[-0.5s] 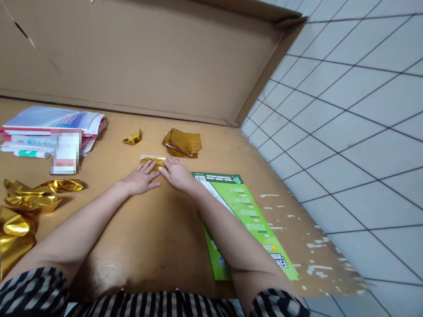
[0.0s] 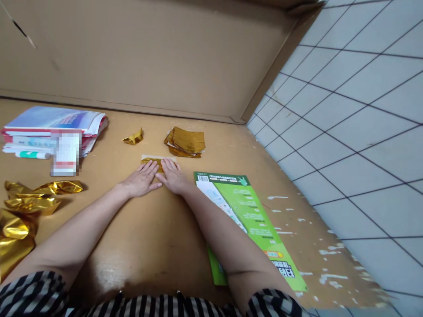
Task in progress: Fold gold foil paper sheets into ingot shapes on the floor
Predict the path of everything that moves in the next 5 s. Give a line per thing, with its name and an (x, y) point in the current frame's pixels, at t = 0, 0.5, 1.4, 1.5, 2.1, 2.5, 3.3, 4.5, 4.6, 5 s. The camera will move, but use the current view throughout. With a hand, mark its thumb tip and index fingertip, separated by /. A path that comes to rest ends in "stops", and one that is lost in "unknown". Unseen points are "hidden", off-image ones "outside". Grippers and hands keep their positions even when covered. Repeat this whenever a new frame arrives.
left hand: (161, 184)/(159, 167) (157, 179)/(149, 161) (146, 166)/(150, 166) (146, 165)/(149, 166) (145, 164)/(150, 156) (146, 164)/(149, 156) (146, 166)/(149, 151) (142, 165)/(147, 158) (142, 165)/(146, 159) (140, 166)/(146, 165)
right hand: (154, 171)/(159, 160) (156, 172)/(162, 161) (172, 166)/(168, 158) (173, 166)/(168, 158) (174, 168)/(169, 155) (175, 168)/(170, 154) (173, 168)/(170, 154) (174, 169)/(168, 162) (174, 169)/(168, 164) (174, 170)/(168, 170)

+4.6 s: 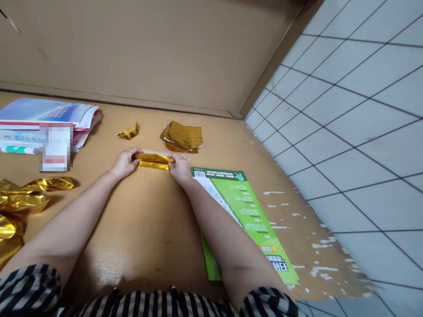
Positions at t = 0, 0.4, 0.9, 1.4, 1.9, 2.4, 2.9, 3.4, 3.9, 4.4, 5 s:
left hand: (137, 160)/(142, 154) (135, 161)/(142, 160) (136, 162)/(142, 164) (137, 162)/(144, 163) (141, 168)/(143, 167) (155, 172)/(156, 171) (158, 179)/(162, 169) (157, 183)/(162, 167) (158, 181)/(165, 169) (158, 182)/(163, 169) (150, 182)/(163, 171)
right hand: (170, 164)/(164, 159) (170, 165)/(165, 165) (170, 168)/(165, 167) (171, 168)/(166, 167) (157, 171)/(164, 167) (159, 170)/(164, 166) (151, 171)/(151, 164) (148, 173)/(150, 162) (148, 173)/(148, 162) (148, 173)/(148, 162) (142, 180)/(148, 161)

